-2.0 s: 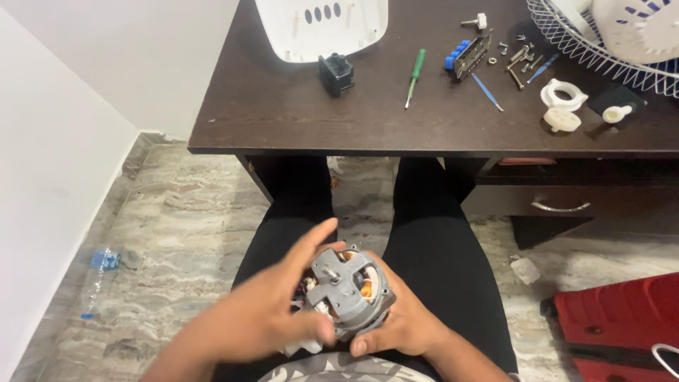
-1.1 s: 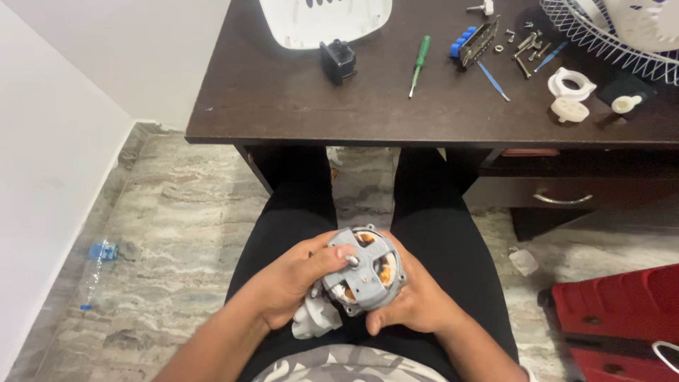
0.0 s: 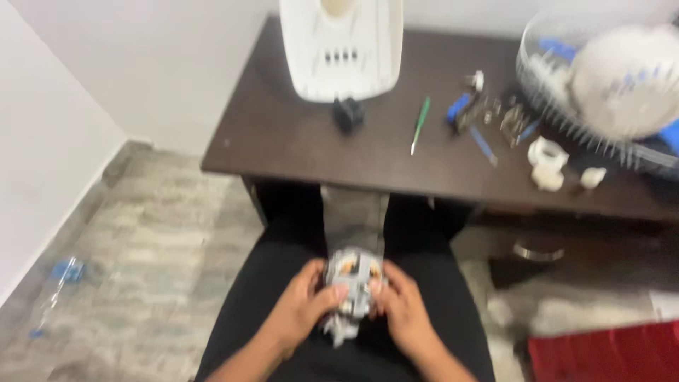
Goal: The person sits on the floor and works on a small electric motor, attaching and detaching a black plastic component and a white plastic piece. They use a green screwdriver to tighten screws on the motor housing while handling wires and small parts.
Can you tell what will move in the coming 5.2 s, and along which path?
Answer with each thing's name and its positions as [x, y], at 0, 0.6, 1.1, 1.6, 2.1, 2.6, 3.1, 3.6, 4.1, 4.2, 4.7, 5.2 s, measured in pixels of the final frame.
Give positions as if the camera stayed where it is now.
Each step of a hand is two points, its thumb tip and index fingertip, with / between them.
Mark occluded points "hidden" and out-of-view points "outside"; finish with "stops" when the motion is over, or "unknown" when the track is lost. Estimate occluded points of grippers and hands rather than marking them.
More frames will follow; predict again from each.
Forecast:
grey metal fan motor: [353, 281] [361, 276] [374, 274] [378, 270] [369, 275] [361, 287] [344, 281] [337, 279] [333, 275] stops
long metal screw: [510, 142] [510, 142] [510, 142] [510, 142] [510, 142] [510, 142] [510, 142] [510, 142] [508, 142] [508, 140] [443, 191] [363, 254]
left hand: [342, 287]/[343, 273] [344, 280]/[333, 266] [377, 333]/[367, 313] [363, 321]/[360, 300] [339, 280]/[343, 315] [353, 315]/[354, 271] [331, 284]/[341, 266] [323, 282]/[335, 270] [319, 276]/[335, 265] [320, 275]/[335, 265] [328, 281]/[332, 260] [330, 283]/[332, 258]
right hand: [372, 285]/[362, 279] [387, 270]/[370, 281] [413, 262]/[382, 263] [411, 260]/[383, 262] [393, 269]/[379, 257] [380, 287]/[373, 263] [380, 264]/[377, 252] [525, 146]/[529, 144] [508, 152]/[523, 149] [511, 150]/[527, 145] [446, 210]/[450, 213] [374, 267]/[373, 253]

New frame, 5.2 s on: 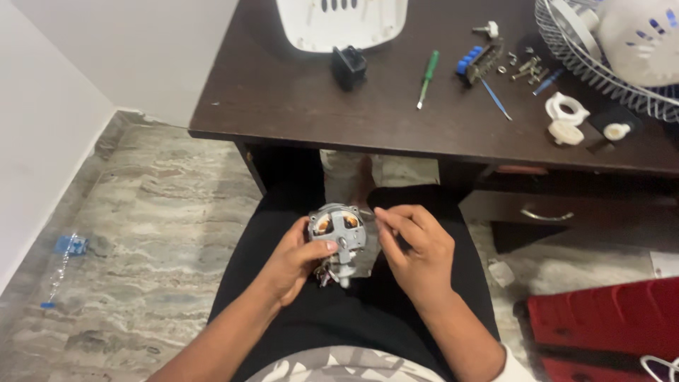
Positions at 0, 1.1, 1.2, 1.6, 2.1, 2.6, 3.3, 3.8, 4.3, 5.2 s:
grey metal fan motor: [337, 232] [346, 237] [345, 237] [347, 247] [345, 246] [349, 244] [351, 246] [355, 248] [345, 247] [350, 252]
long metal screw: [367, 213] [365, 218] [364, 219] [361, 230] [364, 225] [370, 220] [368, 222] [371, 225] [372, 226] [375, 237]
left hand: [333, 244]/[334, 219] [343, 251]/[338, 224] [343, 252]/[337, 224] [346, 256]/[341, 232] [341, 249]/[349, 230] [343, 252]/[351, 228] [349, 254]/[354, 233] [349, 253]/[354, 232] [323, 226]/[351, 235] [335, 221]/[353, 261]
right hand: [379, 226]/[378, 212] [371, 226]/[370, 214] [371, 226]/[370, 216] [365, 233]/[370, 229] [367, 227]/[375, 224] [375, 223]/[372, 214] [374, 227]/[375, 221] [377, 231]/[374, 225] [383, 238]/[374, 228] [384, 239]/[376, 235]

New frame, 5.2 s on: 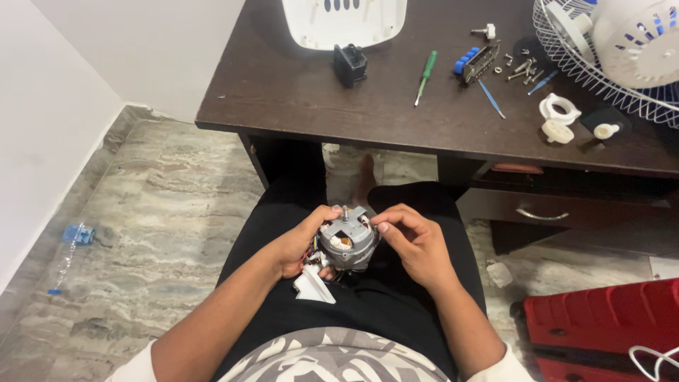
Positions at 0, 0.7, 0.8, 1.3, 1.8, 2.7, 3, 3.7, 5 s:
grey metal fan motor: [348, 239] [347, 237] [348, 238] [349, 238] [348, 238] [330, 226] [335, 232] [332, 237] [346, 246]
green screwdriver: [425, 76] [425, 76] [425, 76] [425, 76] [425, 76] [425, 76] [425, 76] [425, 76] [407, 230]
left hand: [334, 208]/[351, 247] [335, 205]/[350, 246] [335, 206]/[352, 244] [335, 205]/[352, 246] [336, 206]/[353, 244] [306, 196]/[343, 230] [311, 203]/[348, 233] [311, 218]/[331, 215] [345, 228]/[361, 238]
right hand: [381, 226]/[374, 223] [377, 228]/[374, 222] [377, 227]/[374, 223] [377, 226]/[373, 225] [376, 226]/[373, 222] [371, 234]/[367, 231] [368, 237]/[367, 235] [380, 227]/[379, 216] [405, 227]/[424, 201]

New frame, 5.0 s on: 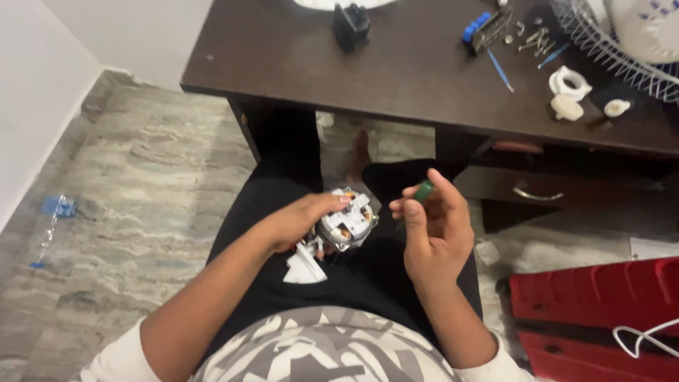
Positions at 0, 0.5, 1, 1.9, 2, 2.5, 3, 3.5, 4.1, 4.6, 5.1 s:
grey metal fan motor: [346, 220] [349, 225] [353, 226] stops
green screwdriver: [415, 202] [410, 215] [415, 217] [432, 219] [433, 214] [422, 214] [421, 215] [413, 215] [413, 213] [412, 219] [402, 223]
left hand: [346, 201]/[361, 212] [352, 206]/[362, 219] [357, 210]/[365, 224] stops
right hand: [412, 199]/[433, 171] [420, 220]/[437, 203] [420, 220]/[445, 202] [450, 220]/[456, 199] [445, 217]/[460, 194] [438, 216]/[451, 195] [435, 216]/[445, 195] [422, 213]/[423, 191] [410, 211]/[431, 177] [410, 210]/[429, 179] [405, 213]/[420, 183]

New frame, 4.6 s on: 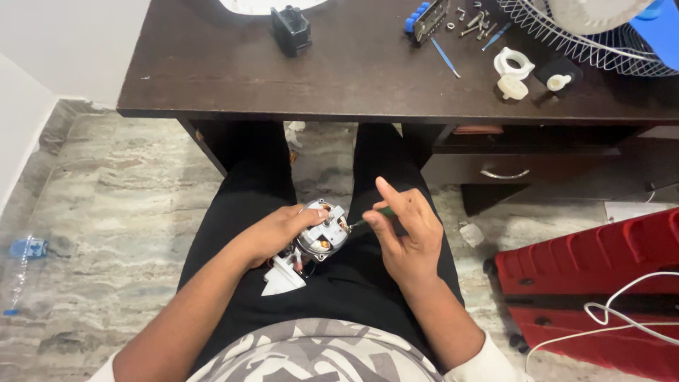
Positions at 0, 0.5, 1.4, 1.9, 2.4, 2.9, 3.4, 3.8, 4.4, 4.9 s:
right hand: [367, 210]/[379, 177] [363, 214]/[372, 182] [364, 207]/[371, 188] [375, 211]/[380, 182] [372, 211]/[374, 188] [365, 218]/[368, 193] [373, 211]/[373, 188] [373, 213]/[373, 192] [371, 211]/[372, 189] [373, 214]/[378, 199]

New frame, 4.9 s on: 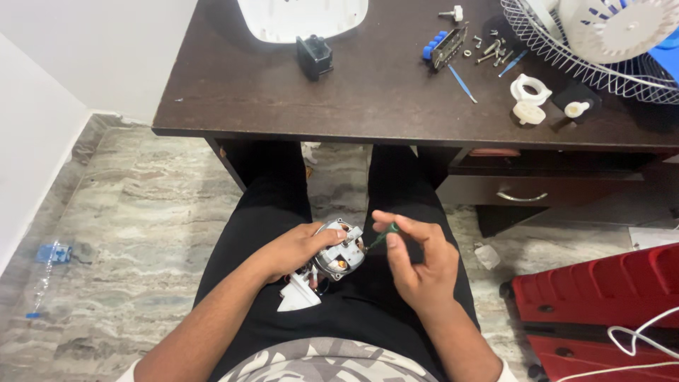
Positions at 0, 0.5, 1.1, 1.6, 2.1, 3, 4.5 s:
right hand: [391, 233]/[396, 218] [390, 232]/[388, 207] [389, 229]/[402, 214] [381, 233]/[390, 211] [383, 228]/[399, 208] [384, 229]/[389, 200] [374, 232]/[388, 210]

